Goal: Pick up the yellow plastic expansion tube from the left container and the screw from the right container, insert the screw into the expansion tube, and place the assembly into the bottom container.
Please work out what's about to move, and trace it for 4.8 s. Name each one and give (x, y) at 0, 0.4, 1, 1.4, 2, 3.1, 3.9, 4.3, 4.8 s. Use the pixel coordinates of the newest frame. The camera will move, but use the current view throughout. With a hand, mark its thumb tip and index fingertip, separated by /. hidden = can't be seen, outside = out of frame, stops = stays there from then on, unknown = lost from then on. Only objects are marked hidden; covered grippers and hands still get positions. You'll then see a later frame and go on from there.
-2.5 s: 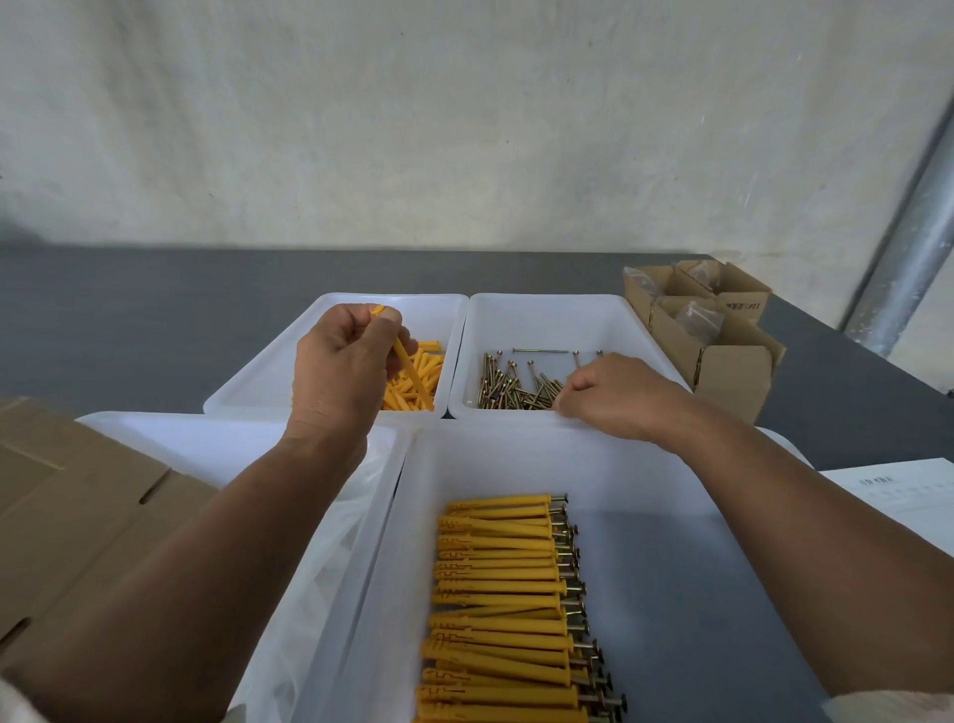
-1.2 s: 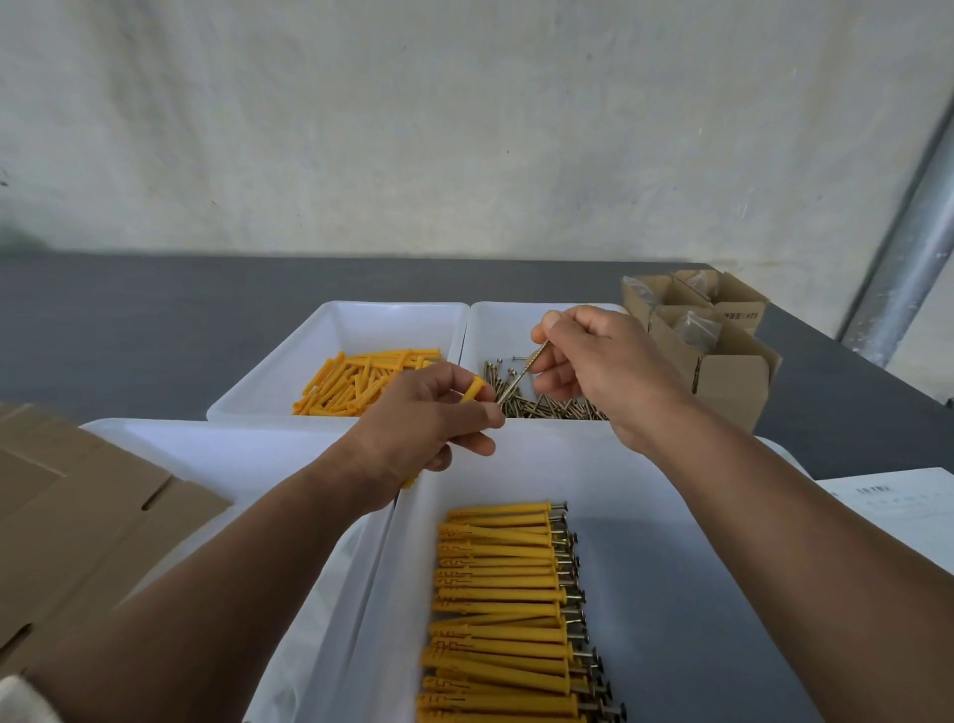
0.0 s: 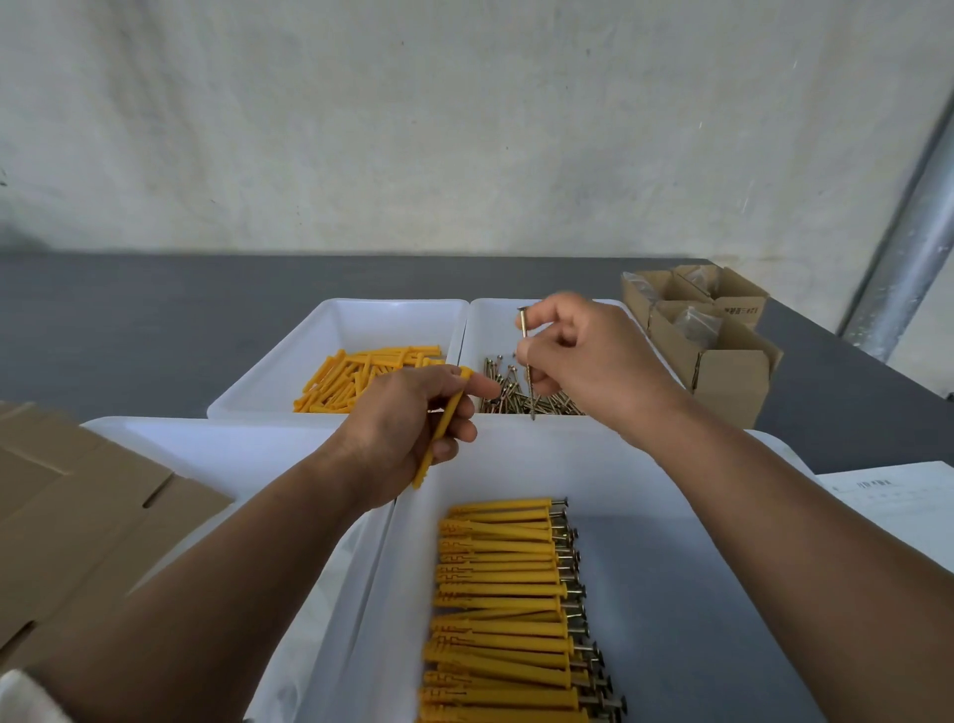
yellow plastic expansion tube: (443, 426) (456, 444) (461, 450) (462, 441) (494, 404) (499, 507) stops
long metal screw: (528, 362) (537, 343) (528, 354) (514, 372) (516, 393) hidden (559, 502) stops
left hand: (456, 384)/(498, 396) (478, 406)/(513, 416) (489, 413)/(519, 420) (495, 400)/(514, 401) (501, 409)/(498, 400) (436, 393)/(413, 441) (440, 394)/(427, 412) (441, 395)/(427, 421) (446, 393)/(426, 414)
right hand: (521, 340)/(515, 325) (536, 325)/(551, 285) (529, 334)/(544, 305) (522, 346)/(519, 345) (503, 394)/(480, 398) (543, 496)/(544, 499) (566, 370)/(578, 403) (548, 397)/(568, 393) (554, 410)/(552, 424)

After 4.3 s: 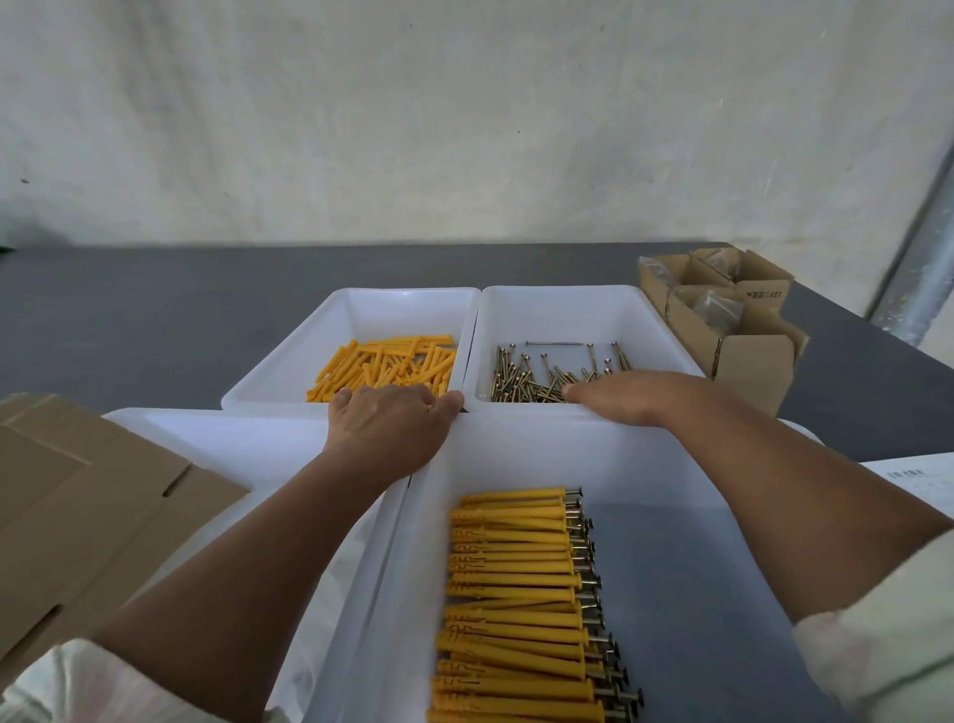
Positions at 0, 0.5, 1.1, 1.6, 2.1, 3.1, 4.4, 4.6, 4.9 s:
yellow plastic expansion tube: hidden hidden (409, 370) (394, 313) (481, 421) (491, 448) (480, 454) stops
long metal screw: hidden hidden hidden hidden hidden (522, 395) (542, 365) (529, 379) (520, 396)
left hand: (453, 385)/(439, 411) (458, 382)/(438, 404) (420, 377)/(422, 359) (399, 313)/(400, 300) (474, 365)/(476, 361) (494, 388)/(506, 393) (516, 406)/(514, 375) stops
right hand: (562, 386)/(582, 382) (568, 399)/(566, 414) (578, 397)/(595, 411) (587, 398)/(602, 412) (588, 399)/(601, 406) (512, 391)/(492, 359) (538, 343)/(546, 318) (530, 351)/(525, 346) (509, 379)/(504, 388)

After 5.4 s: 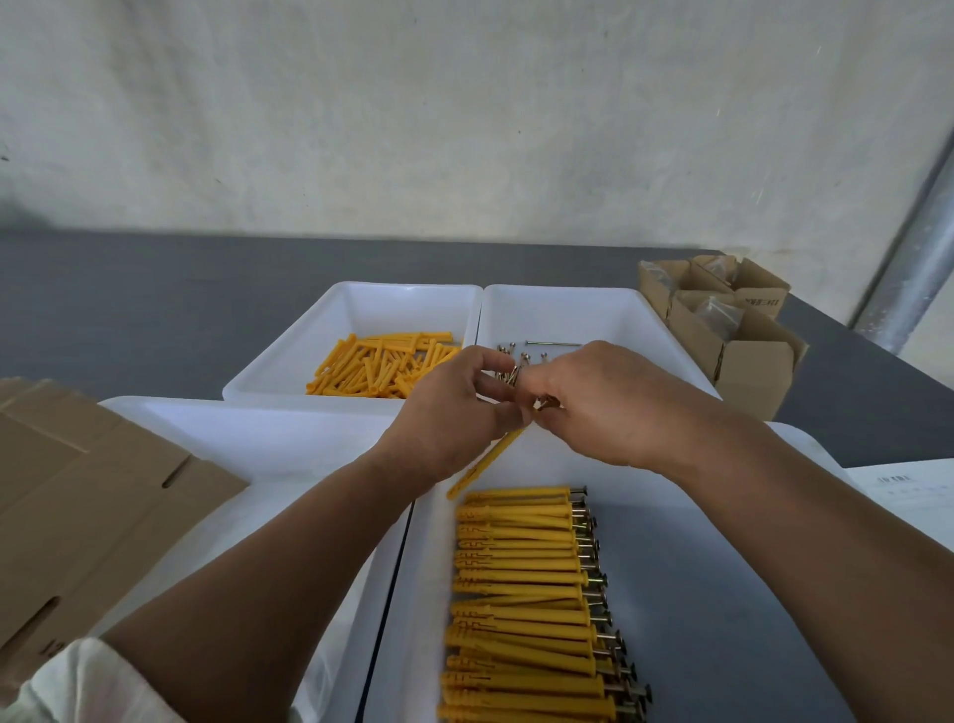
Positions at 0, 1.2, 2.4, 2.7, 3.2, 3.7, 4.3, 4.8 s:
yellow plastic expansion tube: (489, 455) (517, 498) stops
long metal screw: (543, 402) hidden (577, 495) stops
yellow plastic expansion tube: hidden hidden hidden hidden hidden hidden (413, 310) (486, 381)
left hand: (533, 406)/(519, 365) (522, 402)/(518, 371) (386, 381)/(405, 370) (400, 347)/(404, 351) (472, 370)/(465, 365) (433, 379)/(419, 390) (426, 299)/(428, 318) (501, 352)/(536, 369)
right hand: (530, 404)/(512, 412) (577, 468)/(564, 476) (596, 391)/(599, 411) (589, 396)/(596, 422) (593, 398)/(599, 428) (585, 393)/(596, 422) (583, 390)/(589, 401) (573, 387)/(593, 407)

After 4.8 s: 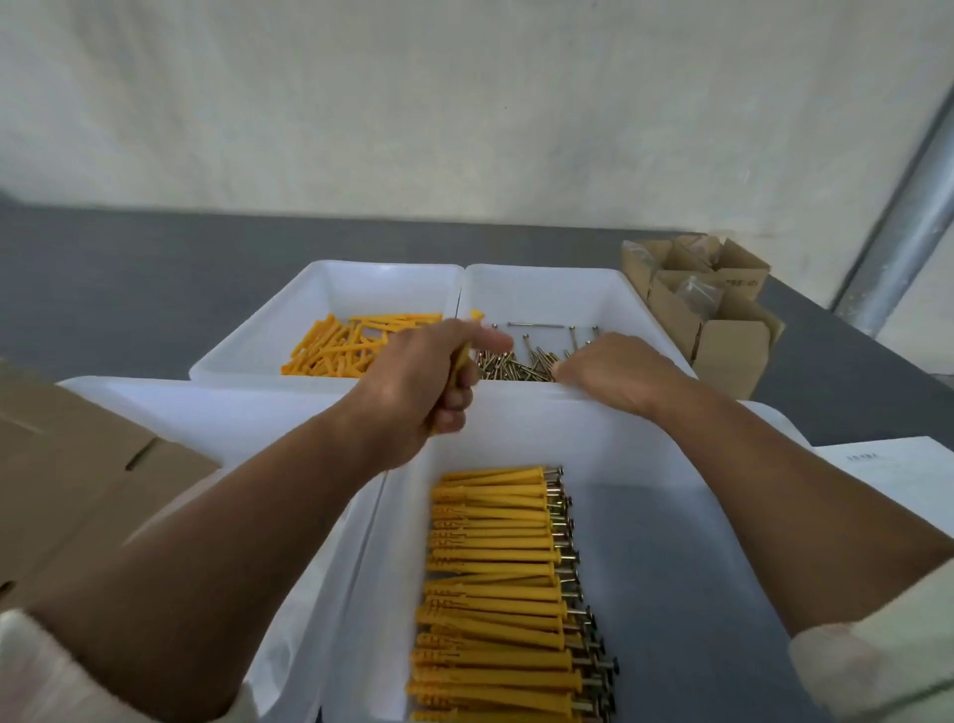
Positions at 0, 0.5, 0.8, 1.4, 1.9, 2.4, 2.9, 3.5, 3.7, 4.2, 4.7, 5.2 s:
yellow plastic expansion tube: (461, 359) (456, 386) (462, 386) (470, 393) (482, 392) (497, 390) (499, 424) (491, 471) stops
long metal screw: hidden (550, 330) (555, 305) (559, 331) (551, 346) (540, 371) hidden hidden hidden hidden (553, 468) (553, 468)
left hand: (476, 329)/(511, 346) (468, 361)/(505, 340) (476, 369)/(512, 339) (492, 375)/(513, 359) (505, 386)/(531, 362) (513, 401)/(511, 386) (527, 391)/(526, 377) (456, 313)/(462, 318) (404, 287)/(408, 294) (399, 320)/(408, 331) (422, 343)/(402, 394) (431, 371)/(421, 371)
right hand: (551, 366)/(572, 386) (583, 296)/(559, 301) (606, 272)/(587, 273) (605, 297)/(582, 296) (582, 318)/(556, 323) (542, 355)/(524, 375) (544, 423)/(540, 424) (548, 456)/(529, 464) (560, 459)/(529, 463) (548, 450)/(550, 465) (570, 343)/(592, 377) (559, 352)/(583, 370)

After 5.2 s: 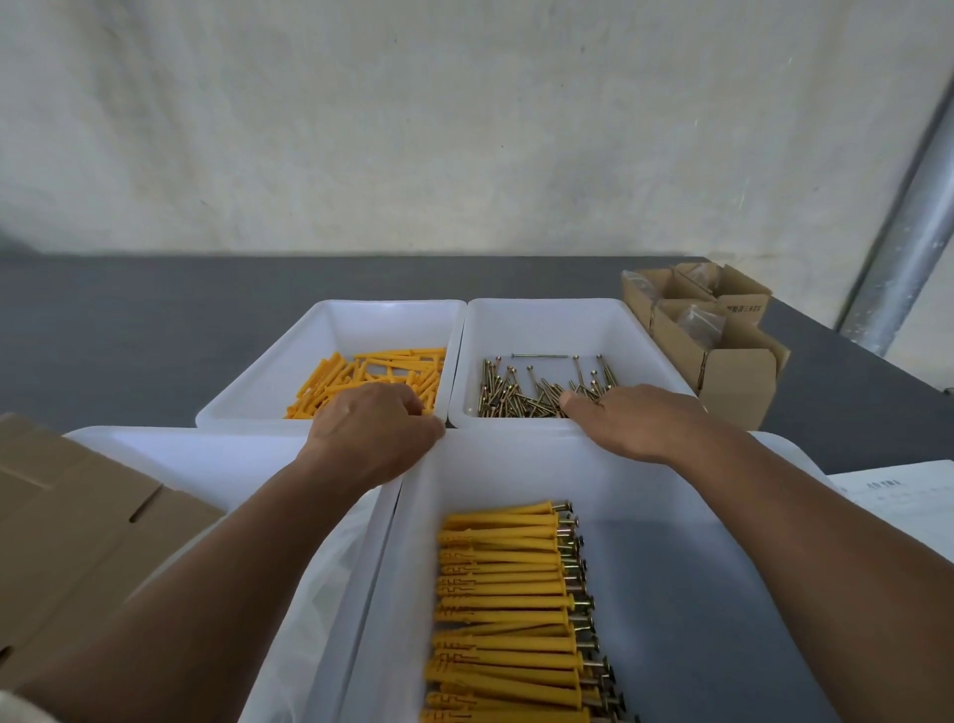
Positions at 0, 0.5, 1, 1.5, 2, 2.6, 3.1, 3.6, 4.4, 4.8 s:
yellow plastic expansion tube: hidden hidden (412, 357) (496, 418) (491, 414) (445, 387) (442, 384) (435, 379) (466, 389) (483, 432)
long metal screw: hidden hidden hidden hidden hidden (543, 380) (536, 377) (524, 373) (524, 398) (536, 433)
left hand: (435, 411)/(426, 410) (414, 383)/(410, 415) (395, 322)/(395, 364) (478, 374)/(491, 403) (489, 392)/(482, 409) (437, 367)/(421, 353) (433, 366)/(419, 356) (427, 363)/(430, 366) (461, 371)/(446, 370) (484, 389)/(453, 379)
right hand: (564, 387)/(589, 402) (563, 405)/(568, 421) (560, 404)/(574, 419) (563, 411)/(590, 423) (599, 391)/(587, 401) (597, 363)/(577, 359) (585, 366)/(561, 361) (572, 373)/(541, 363) (517, 398)/(507, 401) (528, 439)/(529, 448)

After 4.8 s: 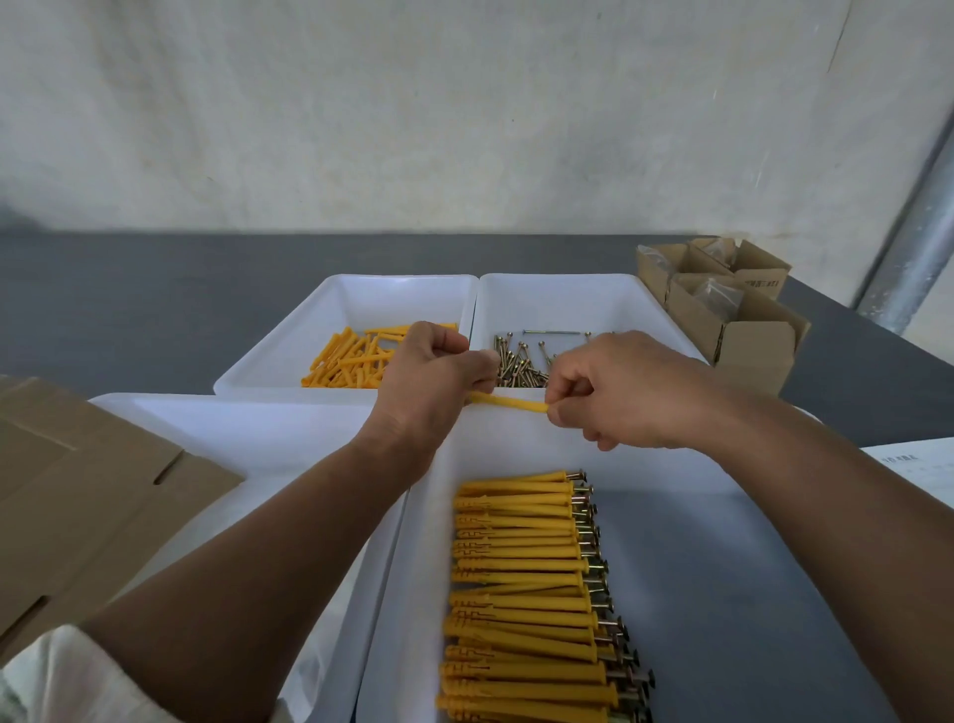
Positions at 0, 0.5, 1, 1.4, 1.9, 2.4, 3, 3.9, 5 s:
yellow plastic expansion tube: (499, 400) (514, 471) (531, 481) (531, 481) (539, 481) (542, 475) stops
long metal screw: (553, 400) (567, 441) (580, 479) (580, 479) (576, 478) (573, 467) (570, 457) (570, 459) (571, 466)
left hand: (501, 357)/(469, 348) (502, 357)/(476, 347) (520, 436)/(537, 435) (509, 481)/(521, 471) (507, 472)/(517, 466) (509, 479)/(515, 473) (513, 458)/(523, 451) (511, 468)/(522, 449) (516, 469)/(537, 450)
right hand: (544, 407)/(545, 416) (582, 448)/(574, 462) (568, 438)/(595, 451) (583, 477)/(610, 487) (576, 482)/(612, 490) (608, 486)/(614, 499) (589, 495)/(623, 501) (597, 481)/(610, 500) (603, 464)/(603, 483)

